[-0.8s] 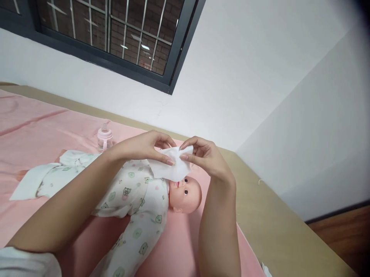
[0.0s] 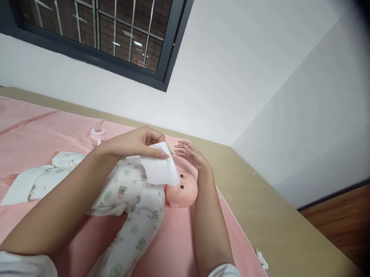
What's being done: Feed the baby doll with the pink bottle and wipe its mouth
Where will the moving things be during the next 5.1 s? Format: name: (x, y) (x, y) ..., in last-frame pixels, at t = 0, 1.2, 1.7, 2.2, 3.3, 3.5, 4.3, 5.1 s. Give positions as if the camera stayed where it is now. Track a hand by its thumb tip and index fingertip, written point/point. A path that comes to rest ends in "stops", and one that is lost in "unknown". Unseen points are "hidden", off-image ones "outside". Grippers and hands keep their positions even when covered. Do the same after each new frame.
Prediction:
white tissue wipe: (161, 165) (163, 189) (160, 187) (161, 183) (166, 179) (166, 182) (167, 176) (165, 190)
left hand: (169, 157)/(157, 157) (169, 180)/(166, 179) (168, 176)/(165, 177) (166, 172)/(164, 172) (169, 170)/(175, 173) (169, 174)/(176, 178) (168, 167)/(168, 172) (175, 181)/(174, 182)
right hand: (184, 146)/(179, 142) (177, 156)/(174, 154) stops

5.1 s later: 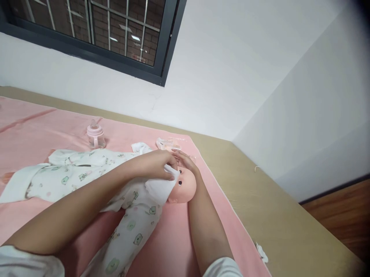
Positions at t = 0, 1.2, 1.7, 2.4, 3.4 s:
white tissue wipe: (162, 185) (158, 177) (161, 174) (163, 173) (161, 169)
left hand: (172, 177)/(172, 177) (165, 168)/(166, 171) (167, 165)/(173, 166) (168, 163)/(175, 164) (167, 158)/(172, 159)
right hand: (175, 152)/(173, 150) (175, 152)/(173, 150) (175, 152)/(173, 150) (175, 153)/(173, 150) (178, 146)/(175, 142)

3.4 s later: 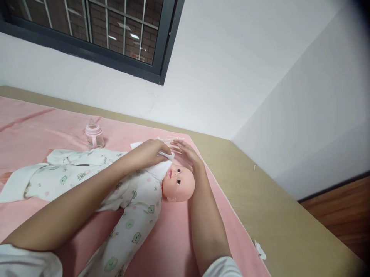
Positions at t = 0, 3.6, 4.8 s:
white tissue wipe: (161, 168) (167, 143) (167, 143)
pink baby bottle: (94, 135) hidden (133, 126)
clear bottle cap: hidden (190, 157) (190, 122)
right hand: (177, 145)/(174, 141) (192, 152)/(196, 148) (184, 127)/(194, 111)

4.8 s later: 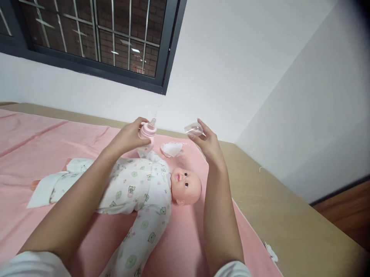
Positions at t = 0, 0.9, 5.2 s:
pink baby bottle: (147, 136) (162, 147) (196, 155)
clear bottle cap: (194, 129) (172, 128) (201, 147)
left hand: (148, 141)/(148, 124) (164, 151)/(165, 123) unknown
right hand: (189, 134)/(197, 119) (166, 156)/(177, 111) (196, 156)/(207, 146)

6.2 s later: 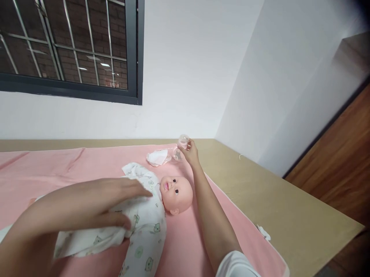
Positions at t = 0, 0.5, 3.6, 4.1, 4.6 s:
pink baby bottle: (181, 149) (155, 153) hidden hidden (82, 166)
clear bottle cap: (184, 141) (157, 136) (179, 163) stops
right hand: (179, 146)/(185, 139) (154, 152)/(156, 134) (181, 158)/(184, 158) stops

